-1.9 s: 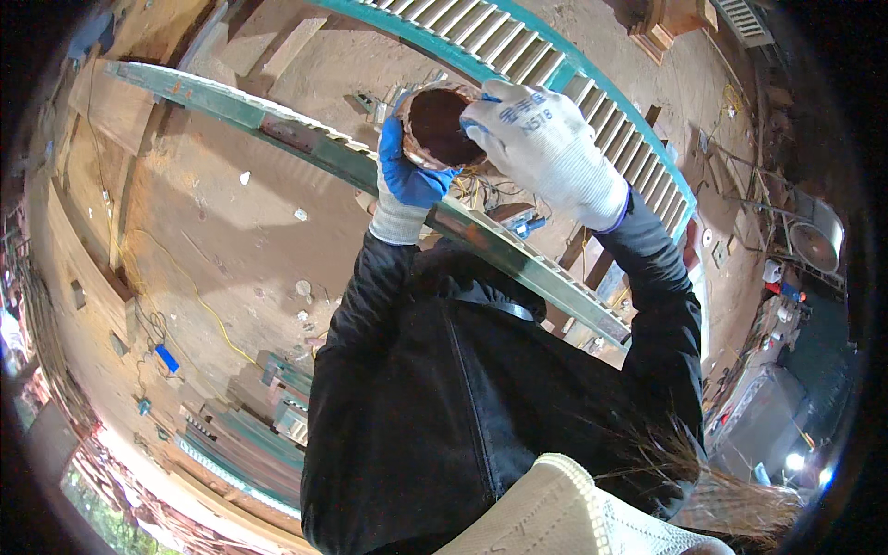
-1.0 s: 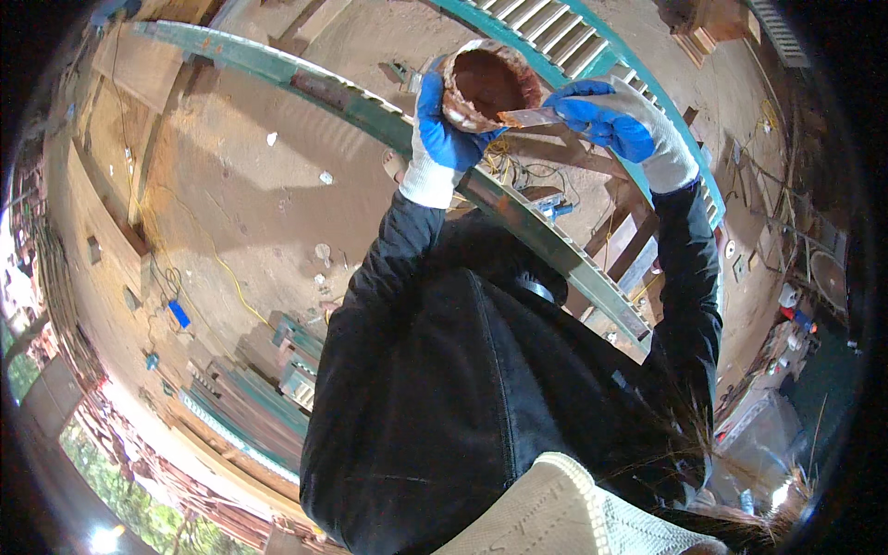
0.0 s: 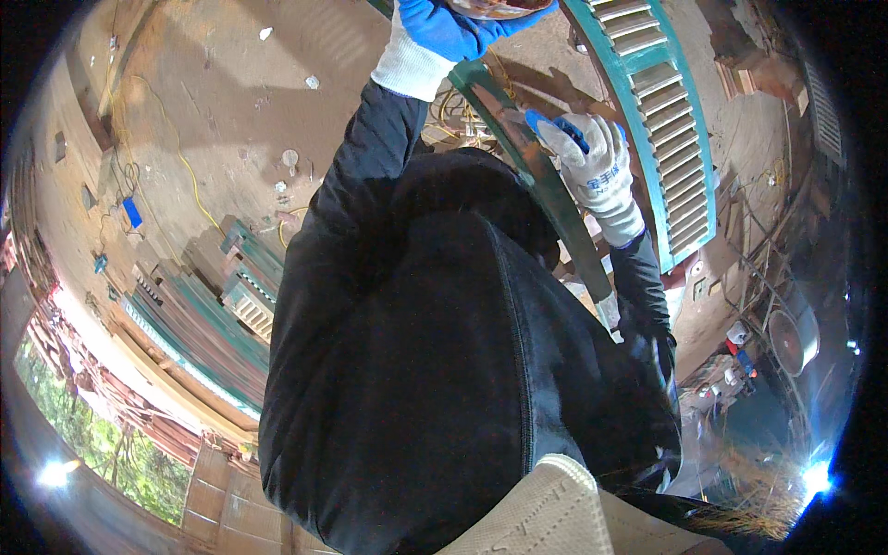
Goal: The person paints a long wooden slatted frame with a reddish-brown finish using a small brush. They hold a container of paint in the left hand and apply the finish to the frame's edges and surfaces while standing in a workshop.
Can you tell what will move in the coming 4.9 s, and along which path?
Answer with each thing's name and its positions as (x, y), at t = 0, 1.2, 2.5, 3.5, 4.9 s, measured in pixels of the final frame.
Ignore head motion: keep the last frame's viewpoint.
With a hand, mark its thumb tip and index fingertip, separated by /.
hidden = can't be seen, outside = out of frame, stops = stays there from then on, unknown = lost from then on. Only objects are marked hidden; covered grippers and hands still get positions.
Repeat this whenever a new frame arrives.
round container of reddish-brown paste: (497, 6) outside outside stops
small flat metal putty knife: (524, 108) (523, 108) (538, 120) (540, 123) (553, 127)
right hand: (556, 142)/(532, 122) (566, 132)/(529, 113) (586, 137)/(553, 123) (592, 135)/(555, 129) (592, 132)/(561, 129)

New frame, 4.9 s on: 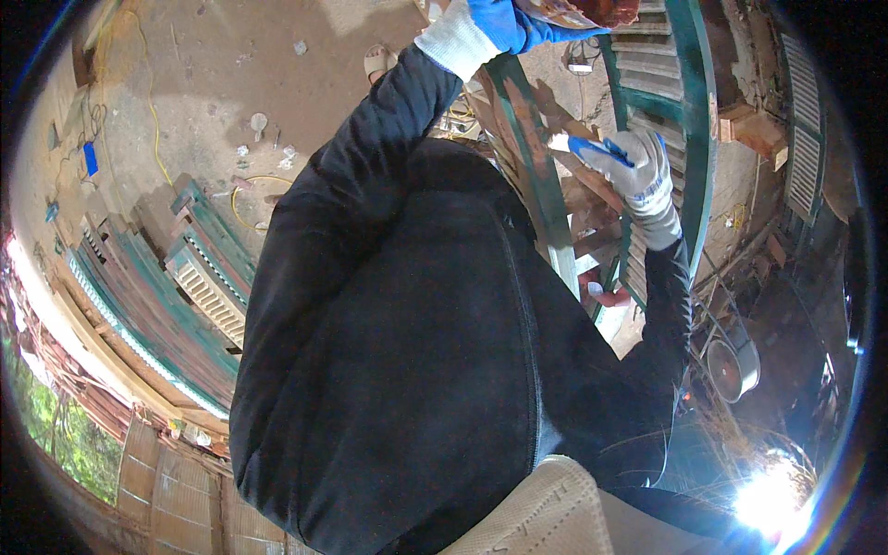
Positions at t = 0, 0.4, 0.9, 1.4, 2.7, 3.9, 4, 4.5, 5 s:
round container of reddish-brown paste: (577, 11) (579, 8) (582, 9) (580, 6) (572, 16) (514, 6) (524, 27) (580, 64) (581, 63)
small flat metal putty knife: (559, 142) (556, 128) (545, 122) (551, 128) (592, 149) (607, 262) stops
left hand: outside outside outside outside outside outside outside (536, 5)/(581, 28) (539, 9)/(585, 34)
right hand: (592, 155)/(569, 147) (588, 142)/(566, 134) (578, 141)/(563, 135) (586, 144)/(561, 131) (619, 172)/(604, 146) (587, 272)/(594, 263) (586, 274)/(593, 266) (595, 277)/(600, 272) (594, 276)/(599, 272)

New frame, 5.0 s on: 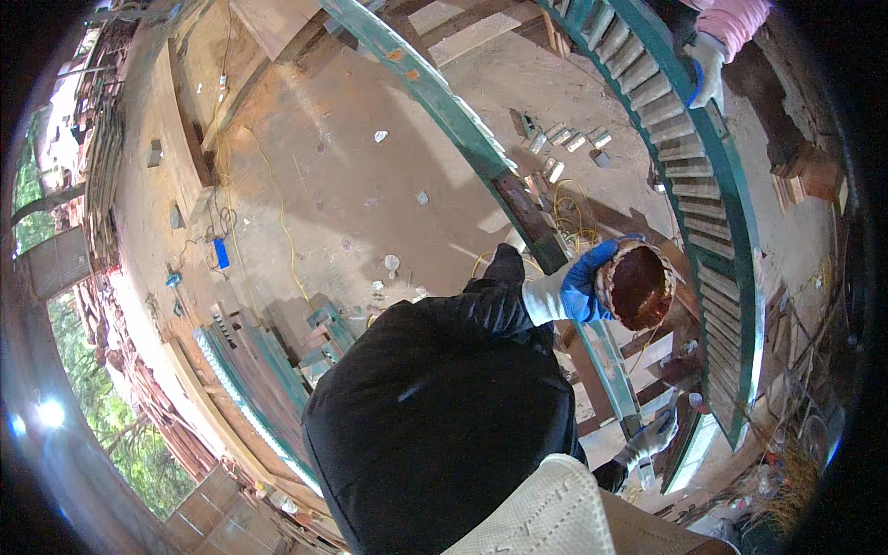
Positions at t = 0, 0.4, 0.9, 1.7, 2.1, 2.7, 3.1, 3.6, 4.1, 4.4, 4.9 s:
round container of reddish-brown paste: (637, 284) (633, 262) (571, 216) (413, 154) (407, 150) (408, 144) (418, 147) (413, 140) stops
small flat metal putty knife: (674, 398) (684, 381) (654, 154) (412, 63) (423, 68) (441, 55) (436, 64) (424, 58) (428, 53) (423, 39) (450, 49)
left hand: (605, 241)/(641, 249) (599, 223)/(638, 232) (527, 216)/(569, 162) (375, 140)/(400, 121) (368, 141)/(393, 120) (370, 136)/(397, 115) stops
right hand: (667, 413)/(673, 408) (679, 395)/(685, 388) (663, 176)/(661, 162) (450, 65)/(412, 53) (463, 77)/(428, 64) (468, 51)/(448, 39) (451, 48)/(440, 41) (434, 36)/(428, 29) (427, 24)/(434, 24) (421, 15)/(422, 16) (470, 54)/(460, 39)

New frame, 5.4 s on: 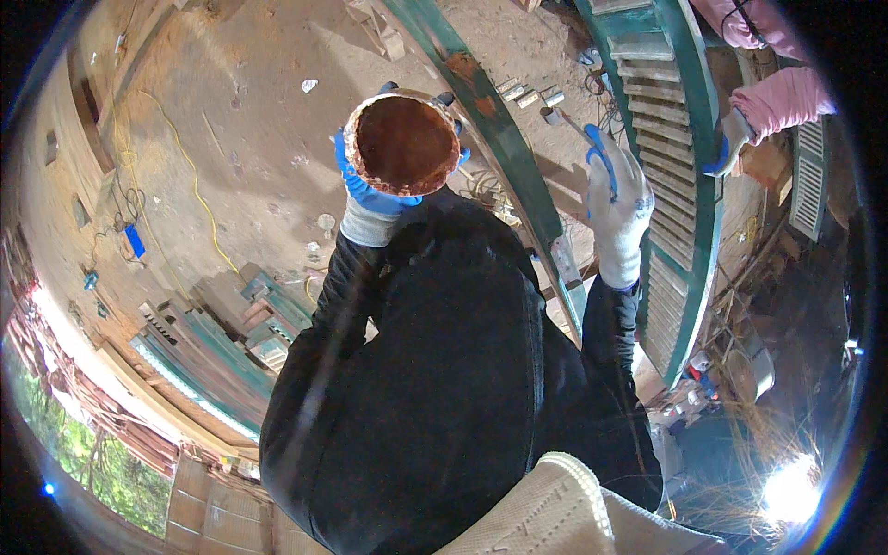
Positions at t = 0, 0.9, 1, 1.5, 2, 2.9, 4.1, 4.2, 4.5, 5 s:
round container of reddish-brown paste: (402, 143) (414, 135) (414, 134) (414, 133) (414, 133) (419, 136) (424, 127) stops
small flat metal putty knife: (574, 126) (470, 58) (469, 58) (475, 68) (539, 71) (467, 50) (488, 11) (487, 6) (501, 55) (485, 54)
left hand: (371, 135)/(396, 106) (356, 118)/(400, 93) (354, 120)/(396, 95) (358, 123)/(396, 94) (367, 124)/(401, 95) (342, 129)/(402, 93) (341, 123)/(410, 86) (342, 122)/(409, 86) stops
right hand: (588, 152)/(591, 127) (533, 87)/(483, 56) (533, 89)/(482, 57) (519, 104)/(496, 84) (552, 104)/(547, 75) (490, 32)/(466, 16) outside outside (528, 48)/(528, 33) (513, 47)/(522, 34)

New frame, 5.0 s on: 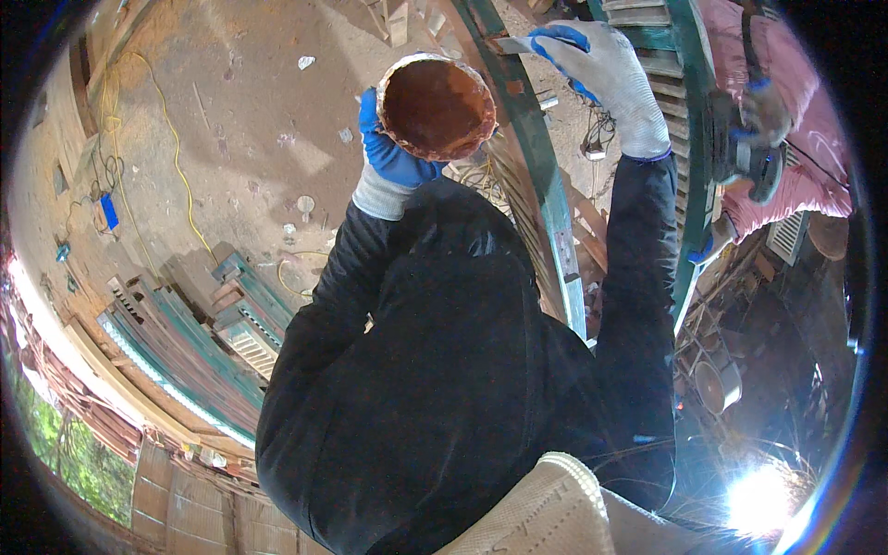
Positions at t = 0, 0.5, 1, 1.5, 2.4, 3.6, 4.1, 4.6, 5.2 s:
round container of reddish-brown paste: (436, 107) (433, 104) (407, 110) (408, 175) (501, 348) (594, 328) (591, 345) (553, 303) (581, 345)
small flat metal putty knife: (512, 46) (533, 49) (636, 265) (597, 335) (592, 384) (594, 404) (602, 397) (589, 352) (600, 368)
left hand: (363, 93)/(421, 71) (361, 90)/(421, 69) (346, 92)/(419, 68) (393, 126)/(447, 122) (521, 312)/(546, 321) (605, 324)/(605, 321) (593, 362)/(614, 318) (547, 301)/(578, 285) (576, 336)/(594, 311)
right hand: (542, 43)/(549, 34) (562, 50)/(561, 48) (640, 283)/(637, 282) (596, 347)/(595, 349) (587, 393)/(587, 391) (584, 406)/(584, 402) (594, 406)/(595, 396) (591, 369)/(582, 356) (600, 383)/(610, 377)

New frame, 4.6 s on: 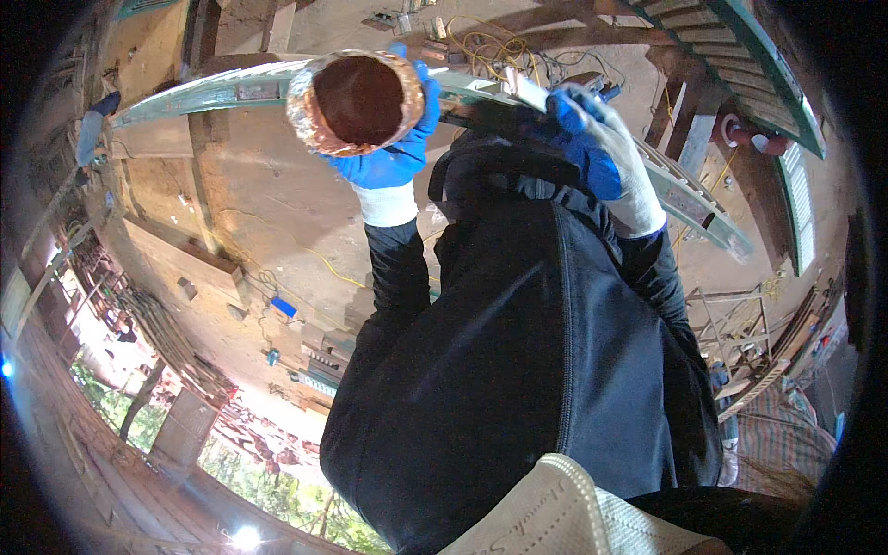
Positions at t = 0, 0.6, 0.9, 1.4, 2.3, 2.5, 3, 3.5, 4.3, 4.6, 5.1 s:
round container of reddish-brown paste: (355, 103) (457, 94) (458, 89) (457, 76) (366, 108) (363, 108) (362, 108) (366, 109) (367, 109) (359, 111) (397, 70)
small flat metal putty knife: (527, 90) (485, 87) (454, 86) (496, 122) (535, 118) (540, 119) (536, 112) (545, 125) (551, 124) (550, 123) (740, 263)
left hand: (304, 117)/(357, 62) (365, 101)/(420, 48) (368, 88)/(420, 44) (381, 81)/(403, 31) (303, 134)/(342, 81) (302, 135)/(342, 80) (307, 135)/(345, 80) (305, 137)/(348, 80) (310, 137)/(334, 88) (303, 135)/(336, 84) (368, 52)/(435, 24)
right hand: (562, 112)/(550, 109) (490, 105)/(476, 76) (489, 87)/(494, 63) (559, 144)/(533, 87) (583, 144)/(554, 127) (588, 144)/(566, 127) (581, 141)/(563, 118) (574, 155)/(574, 132) (580, 154)/(575, 131) (584, 144)/(569, 121) (732, 278)/(725, 265)

